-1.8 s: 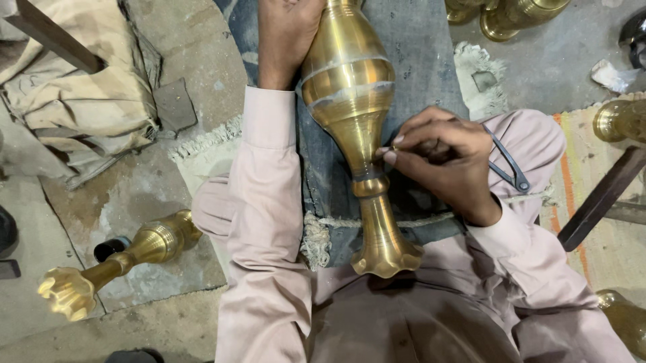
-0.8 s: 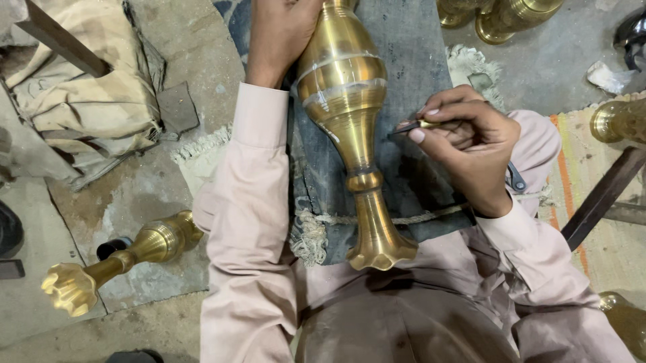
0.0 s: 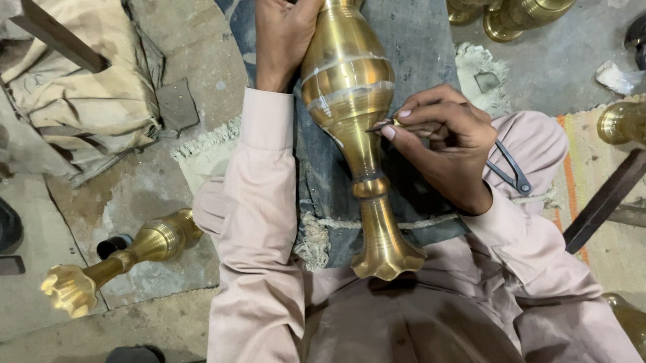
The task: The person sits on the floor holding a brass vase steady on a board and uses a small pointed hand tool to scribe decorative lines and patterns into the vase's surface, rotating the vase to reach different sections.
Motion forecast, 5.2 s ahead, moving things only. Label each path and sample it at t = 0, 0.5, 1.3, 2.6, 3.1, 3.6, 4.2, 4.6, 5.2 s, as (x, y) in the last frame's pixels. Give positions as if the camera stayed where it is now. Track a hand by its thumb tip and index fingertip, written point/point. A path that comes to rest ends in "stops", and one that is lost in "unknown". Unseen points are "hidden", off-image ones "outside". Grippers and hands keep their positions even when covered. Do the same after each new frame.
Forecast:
small pointed scribing tool: (404, 123) (401, 126) (403, 132) (409, 143) (429, 142) (437, 133) (411, 123) (405, 123) (402, 125)
right hand: (391, 130)/(405, 118) (386, 130)/(402, 117) (388, 133)/(401, 124) (395, 151)/(405, 137) (421, 149)/(432, 137) (431, 141)/(446, 128) (397, 133)/(413, 110) (391, 131)/(405, 119) (388, 130)/(402, 119)

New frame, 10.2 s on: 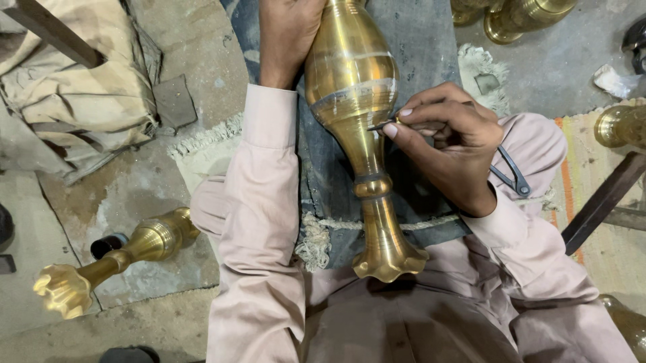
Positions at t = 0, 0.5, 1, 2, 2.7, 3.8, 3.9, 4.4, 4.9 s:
brass vase with silver bands: hidden (359, 126) (359, 126) (363, 122) (361, 115) (348, 117) stops
small pointed scribing tool: (406, 122) (405, 122) (409, 129) (436, 117) (449, 119) (389, 125) stops
right hand: (392, 128)/(405, 117) (392, 128)/(405, 118) (394, 135)/(404, 125) (423, 128)/(434, 114) (433, 134)/(444, 103) (359, 137)/(359, 123) stops

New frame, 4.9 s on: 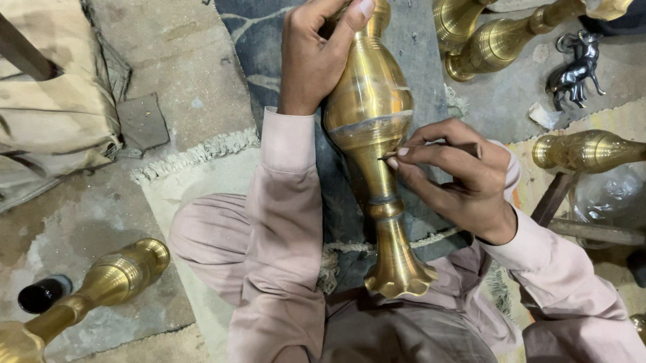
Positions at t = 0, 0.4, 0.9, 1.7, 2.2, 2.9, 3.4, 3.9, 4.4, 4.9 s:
brass vase with silver bands: (374, 144) (374, 142) (376, 142) (381, 139) stops
small pointed scribing tool: (428, 151) (429, 150) (432, 149) (438, 145) (446, 143) (454, 140) (454, 139) (481, 131) (457, 145) (449, 145)
left hand: (366, 7)/outside (367, 5)/outside (368, 5)/outside (373, 3)/outside (376, 1)/outside (380, 0)/outside (379, 0)/outside outside outside/(368, 3) (369, 7)/(367, 12)
right hand: (397, 162)/(404, 152) (398, 162)/(403, 152) (405, 166)/(407, 157) (411, 166)/(415, 155) (416, 165)/(421, 150) (428, 165)/(433, 153) (432, 165)/(435, 153) (459, 154)/(469, 132) (430, 167)/(435, 150) (424, 167)/(431, 150)

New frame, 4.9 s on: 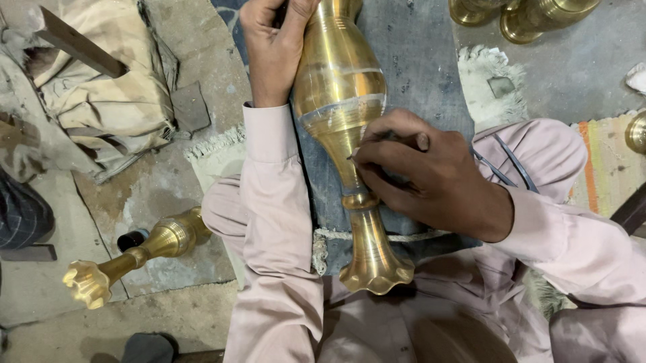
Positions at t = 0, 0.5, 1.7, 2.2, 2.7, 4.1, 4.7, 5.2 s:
small pointed scribing tool: (388, 148) (388, 147) (401, 140) (403, 137) (405, 134) (385, 144) (386, 140) (392, 138)
left hand: outside outside/(313, 3) outside/(313, 5) outside/(313, 1) outside outside/(308, 9) stops
right hand: (363, 171)/(360, 155) (363, 173)/(361, 158) (375, 173)/(377, 160) (380, 173)/(378, 160) (382, 172)/(379, 160) (351, 151)/(361, 142) (357, 156)/(358, 145) (364, 159)/(365, 147)

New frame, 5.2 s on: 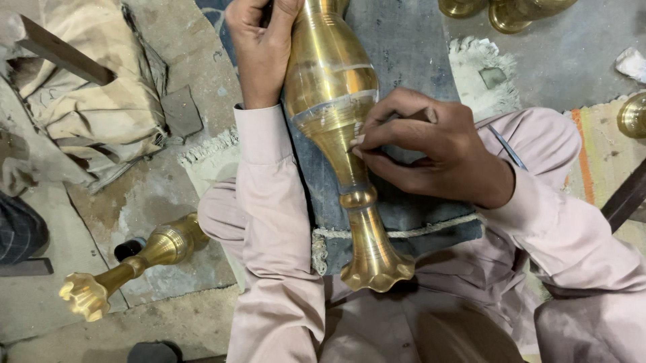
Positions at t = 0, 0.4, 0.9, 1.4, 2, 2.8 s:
small pointed scribing tool: (392, 132) (393, 131) (400, 125) (399, 121) (431, 141) (399, 158)
left hand: outside/(302, 3) outside outside outside outside (290, 1)/outside
right hand: (363, 155)/(364, 142) (366, 156)/(368, 143) (370, 157)/(370, 144) (371, 156)/(377, 145) (407, 161)/(415, 147) (383, 164)/(397, 145)

